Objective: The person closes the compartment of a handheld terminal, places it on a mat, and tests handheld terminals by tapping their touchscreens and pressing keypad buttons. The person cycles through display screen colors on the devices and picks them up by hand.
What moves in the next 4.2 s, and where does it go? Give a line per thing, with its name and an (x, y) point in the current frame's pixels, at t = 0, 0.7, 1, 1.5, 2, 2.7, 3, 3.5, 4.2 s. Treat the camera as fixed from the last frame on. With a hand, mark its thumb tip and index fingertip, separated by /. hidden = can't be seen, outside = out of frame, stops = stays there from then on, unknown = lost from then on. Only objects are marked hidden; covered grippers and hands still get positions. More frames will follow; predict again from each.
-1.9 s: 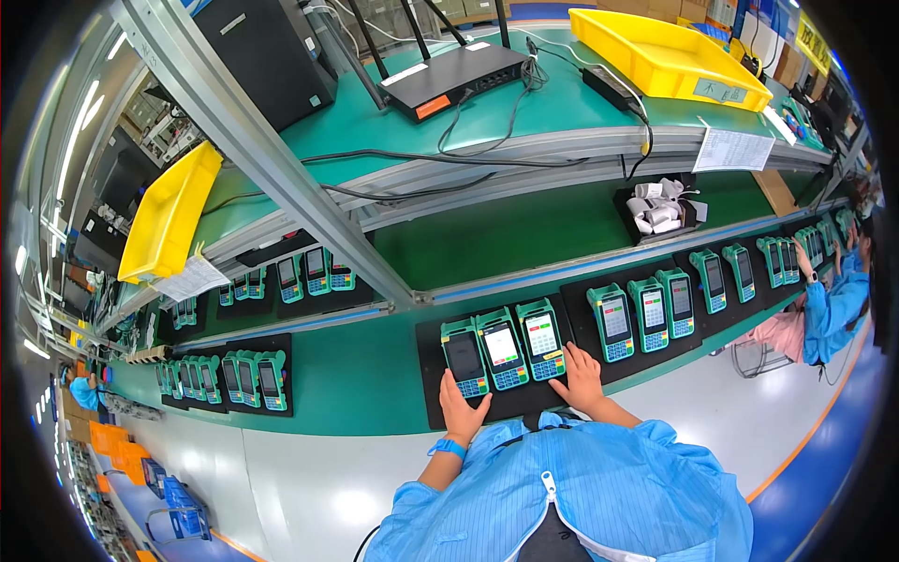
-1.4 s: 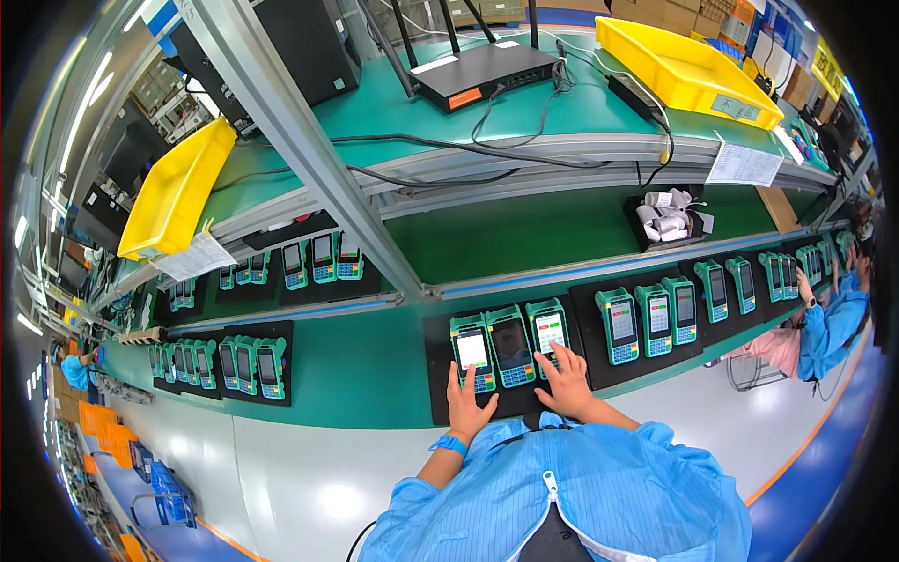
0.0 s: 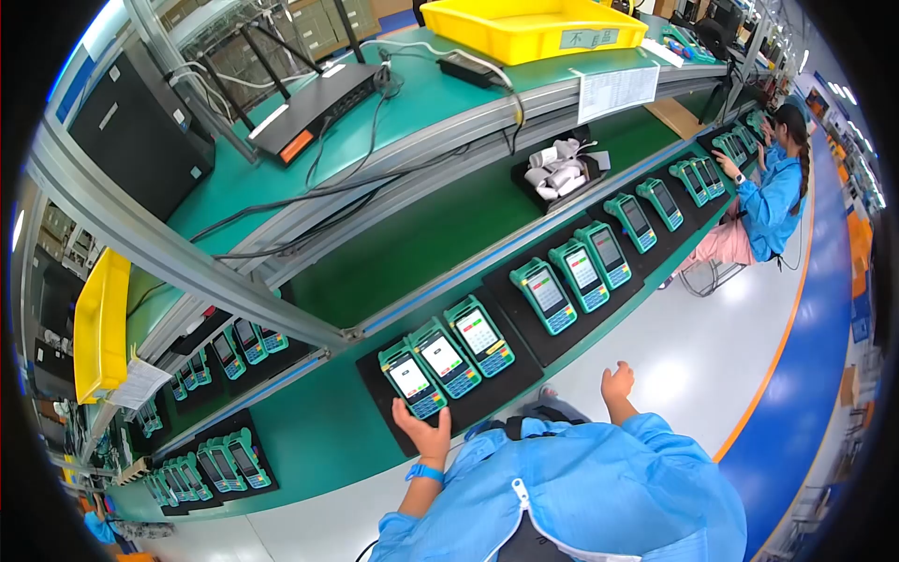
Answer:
black foam mat: (253, 351) (253, 351) (253, 351) (253, 351) (254, 350) (251, 378) (269, 381) (283, 388) (310, 433)
green handheld terminal: (229, 354) (229, 354) (229, 354) (229, 354) (231, 361) (222, 377) (243, 383) (251, 393) (275, 442)
green handheld terminal: (250, 341) (250, 341) (250, 341) (250, 341) (251, 342) (245, 367) (265, 370) (276, 376) (304, 428)
green handheld terminal: (272, 334) (272, 334) (272, 334) (272, 334) (271, 327) (272, 357) (290, 358) (304, 363) (337, 417)
left hand: (444, 410)/(399, 400) (389, 408)/(386, 412) (384, 430)/(390, 424) (313, 452)/(320, 439) (300, 445)/(306, 436) (286, 434)/(294, 424) (277, 426)/(283, 420) (287, 426)/(286, 427) (313, 478)/(312, 475)
right hand: (607, 370)/(620, 360) (582, 360)/(587, 353) (563, 405)/(567, 401) (308, 389)/(306, 371) (300, 341)/(311, 325) (307, 384)/(308, 362) (328, 381)/(330, 356) (341, 393)/(344, 371) (375, 452)/(385, 442)

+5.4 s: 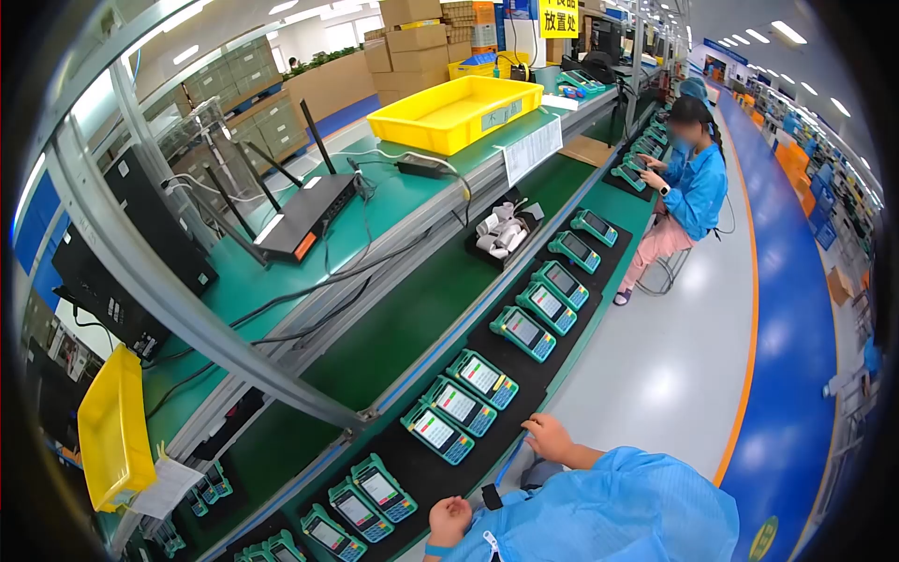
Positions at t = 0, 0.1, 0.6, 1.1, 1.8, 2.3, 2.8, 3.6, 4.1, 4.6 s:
black foam mat: (464, 414) (466, 412) (467, 416) (466, 410) (526, 335) stops
black foam mat: (360, 514) (360, 514) (360, 514) (360, 514) (360, 514) (360, 514) (363, 511) (436, 443) stops
green handheld terminal: (438, 433) (438, 433) (438, 434) (438, 428) (506, 350) stops
green handheld terminal: (459, 406) (459, 406) (462, 406) (461, 400) (523, 326) stops
green handheld terminal: (483, 379) (483, 379) (484, 378) (486, 374) (541, 303) stops
green handheld terminal: (333, 535) (333, 535) (333, 535) (333, 535) (333, 535) (333, 535) (330, 535) (402, 471) (403, 463) (404, 462)
green handheld terminal: (360, 511) (360, 511) (360, 511) (360, 511) (360, 511) (360, 511) (359, 507) (437, 439) stops
green handheld terminal: (384, 489) (384, 489) (384, 489) (384, 489) (384, 489) (384, 489) (379, 485) (460, 413) stops
left hand: (459, 504)/(459, 502) (456, 495)/(460, 493) (451, 499)/(437, 500) (453, 478)/(438, 480) (540, 400)/(513, 411) (456, 510)/(464, 508) outside (384, 479)/(381, 479) (391, 470)/(379, 463) (419, 473)/(390, 469)
right hand: (526, 443)/(523, 429) (536, 427)/(533, 412) (554, 403)/(537, 388) (544, 389)/(538, 383) (590, 321)/(589, 318) (462, 476)/(448, 470) (409, 471)/(421, 471) (482, 400)/(481, 384) (467, 399)/(459, 390) (475, 416)/(472, 404)

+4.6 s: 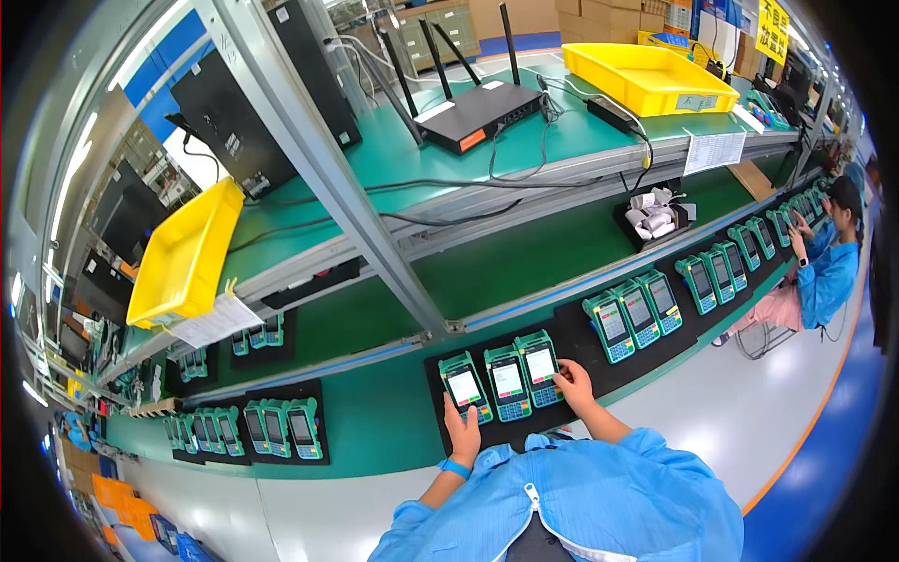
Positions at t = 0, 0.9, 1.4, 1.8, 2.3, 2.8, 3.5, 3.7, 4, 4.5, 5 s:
left hand: (473, 406)/(448, 389) (490, 427)/(455, 402) (490, 428)/(461, 403) (489, 428)/(471, 403) (492, 424)/(470, 399) (494, 426)/(447, 402) (486, 424)/(449, 401) stops
right hand: (552, 378)/(555, 366) (544, 407)/(552, 384) (529, 435)/(528, 411) (525, 431)/(523, 393) (527, 431)/(520, 406) (537, 429)/(550, 425) (528, 415)/(543, 422) stops

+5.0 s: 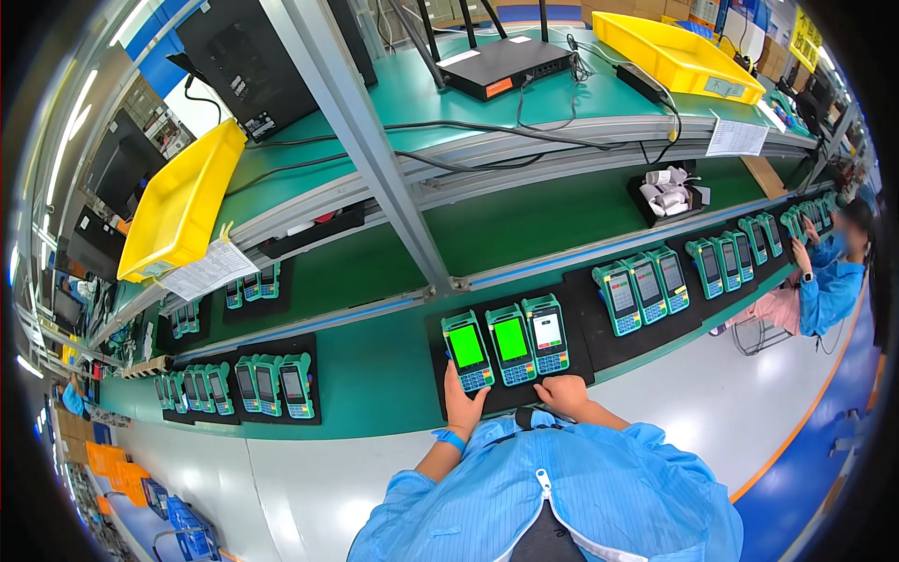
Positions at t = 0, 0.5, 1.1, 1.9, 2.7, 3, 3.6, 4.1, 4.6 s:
right hand: (535, 388)/(550, 394) (567, 361)/(579, 344) (553, 370)/(566, 339) (536, 385)/(572, 338) (527, 395)/(525, 364) (521, 390)/(526, 358) (521, 386)/(524, 356) (527, 379)/(538, 345) (547, 370)/(563, 340)

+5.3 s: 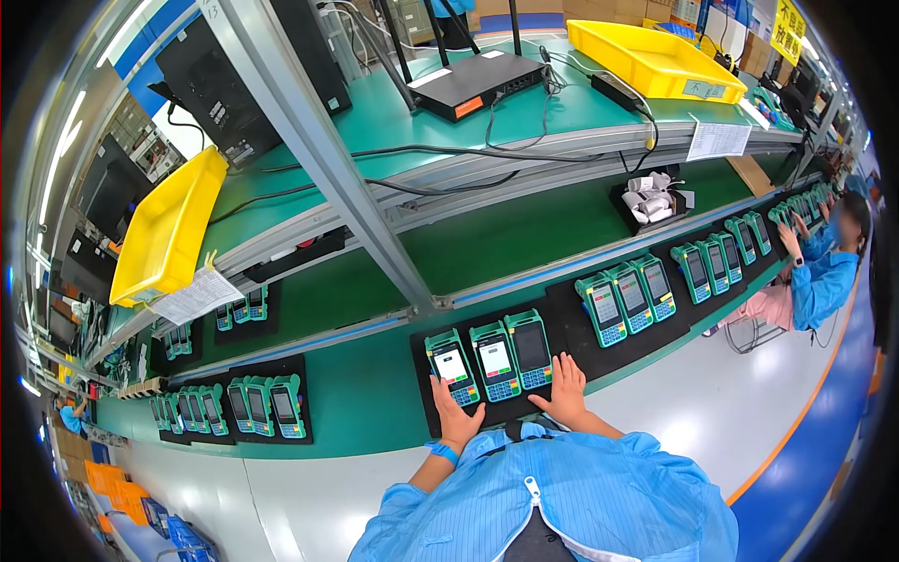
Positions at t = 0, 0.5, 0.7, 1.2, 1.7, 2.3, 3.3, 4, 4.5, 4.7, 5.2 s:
left hand: (482, 405)/(443, 379) (482, 399)/(445, 379) (482, 398)/(448, 380) (483, 395)/(460, 376) (483, 395)/(462, 376) (482, 395)/(447, 382) (455, 394)/(437, 379) (460, 394)/(438, 378) (476, 400)/(439, 378) stops
right hand: (532, 397)/(558, 357) (538, 390)/(554, 349) (542, 390)/(553, 350) (551, 393)/(552, 352) unknown

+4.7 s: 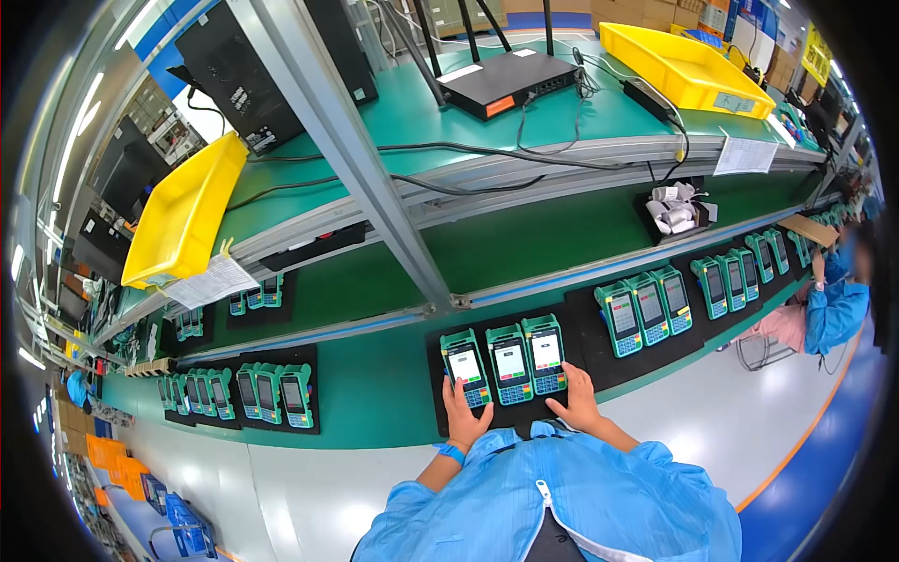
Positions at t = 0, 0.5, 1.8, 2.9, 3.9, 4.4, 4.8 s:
right hand: (550, 403)/(566, 365) (546, 400)/(570, 357) (547, 398)/(559, 362) (582, 376)/(586, 355) unknown

